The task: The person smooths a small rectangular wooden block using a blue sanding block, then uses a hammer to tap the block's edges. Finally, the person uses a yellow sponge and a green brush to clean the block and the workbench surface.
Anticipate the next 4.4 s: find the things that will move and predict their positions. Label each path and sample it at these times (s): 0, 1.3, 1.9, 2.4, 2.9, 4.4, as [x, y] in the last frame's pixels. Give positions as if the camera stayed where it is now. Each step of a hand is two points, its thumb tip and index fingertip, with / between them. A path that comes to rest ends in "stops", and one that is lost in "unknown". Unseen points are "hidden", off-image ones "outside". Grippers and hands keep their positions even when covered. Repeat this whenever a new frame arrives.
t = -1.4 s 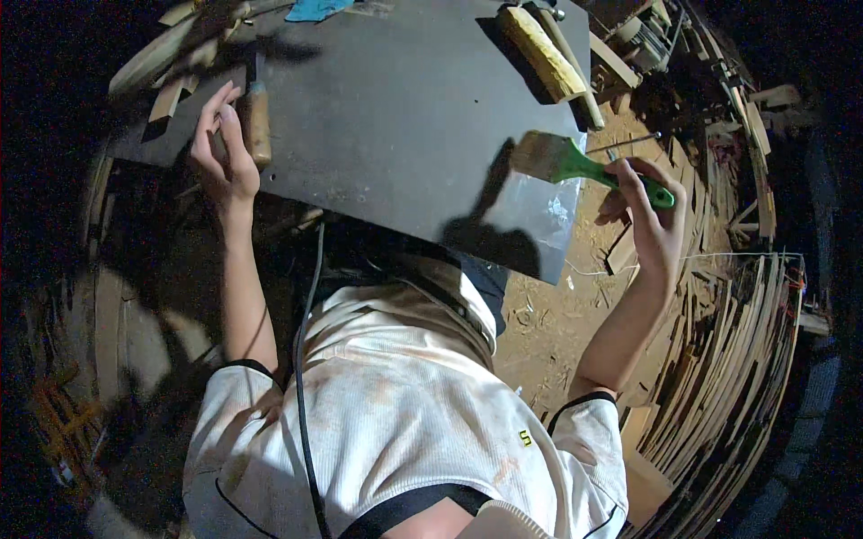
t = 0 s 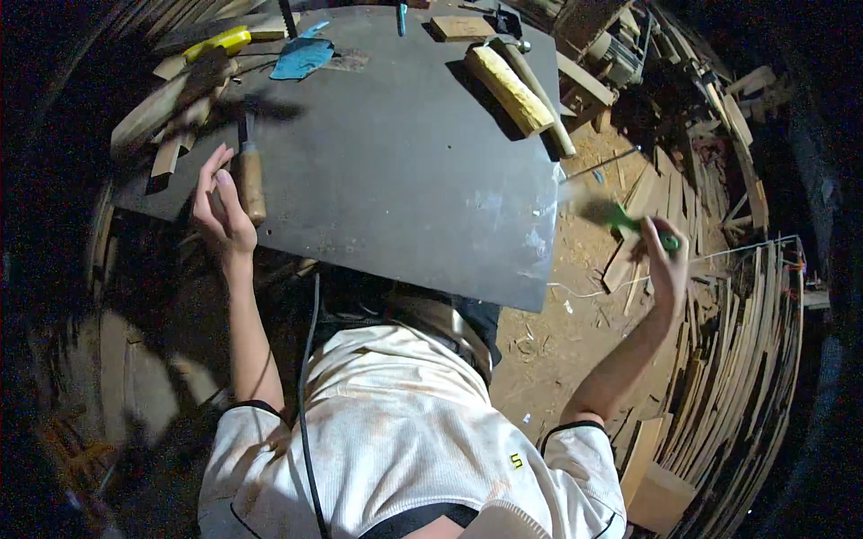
green-handled paintbrush: [618, 217] [635, 248] [553, 275] [623, 209] [592, 205] [624, 272]
right hand: [645, 217]/[636, 221] [658, 274]/[647, 267] [610, 281]/[598, 283] [642, 230]/[628, 225] [621, 214]/[605, 213] [648, 289]/[637, 284]

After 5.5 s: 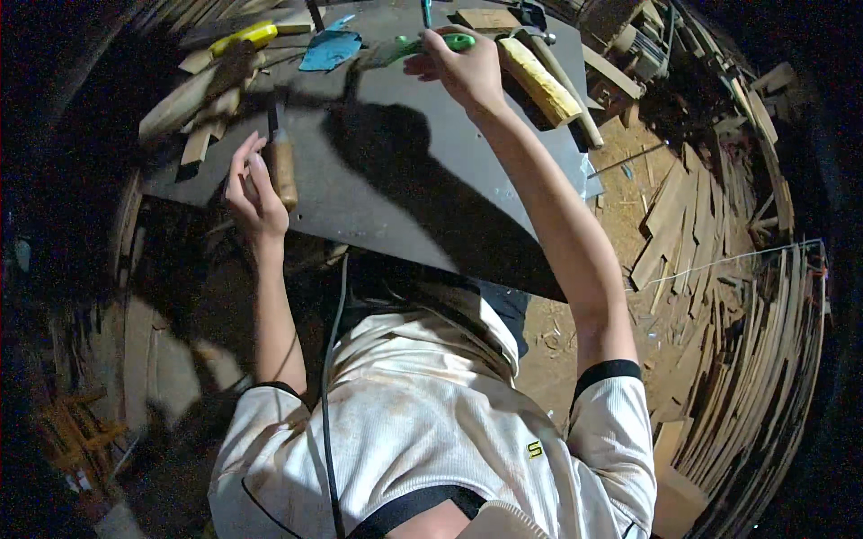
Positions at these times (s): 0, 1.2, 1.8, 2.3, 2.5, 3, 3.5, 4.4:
green-handled paintbrush: [409, 47] [605, 155] [520, 103] [645, 182] [597, 159] [397, 149] [461, 159] [402, 92]
right hand: [428, 36]/[430, 42] [604, 102]/[605, 102] [567, 84]/[565, 90] [644, 155]/[641, 167] [608, 135]/[611, 146] [438, 135]/[438, 139] [522, 160]/[512, 160] [432, 114]/[420, 92]

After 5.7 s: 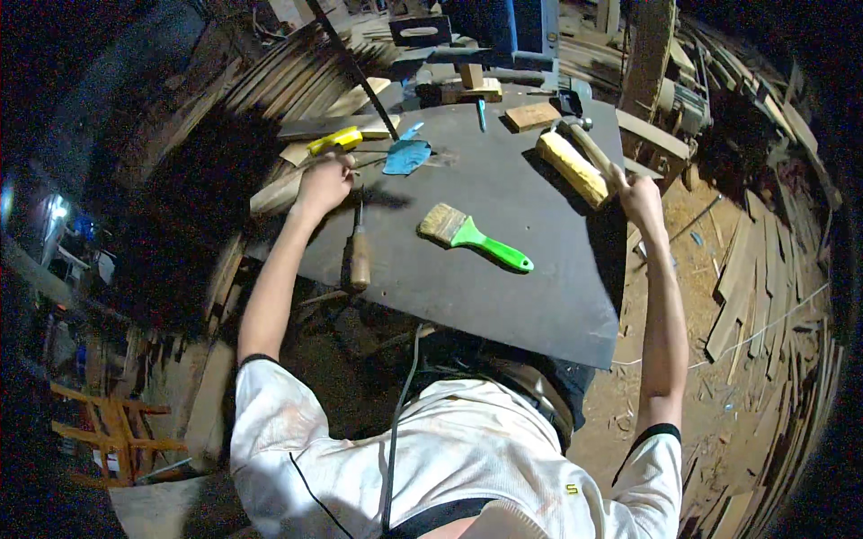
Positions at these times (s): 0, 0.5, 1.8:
wooden-handled claw hammer: [595, 152] [652, 168] [608, 300]
long yellow sponge-like block: [573, 168] [573, 168] [543, 223]
left hand: [350, 169]/[348, 164] [363, 163]/[360, 144] [536, 222]/[535, 207]
right hand: [613, 171]/[632, 189] [663, 222]/[656, 237] [581, 322]/[572, 314]

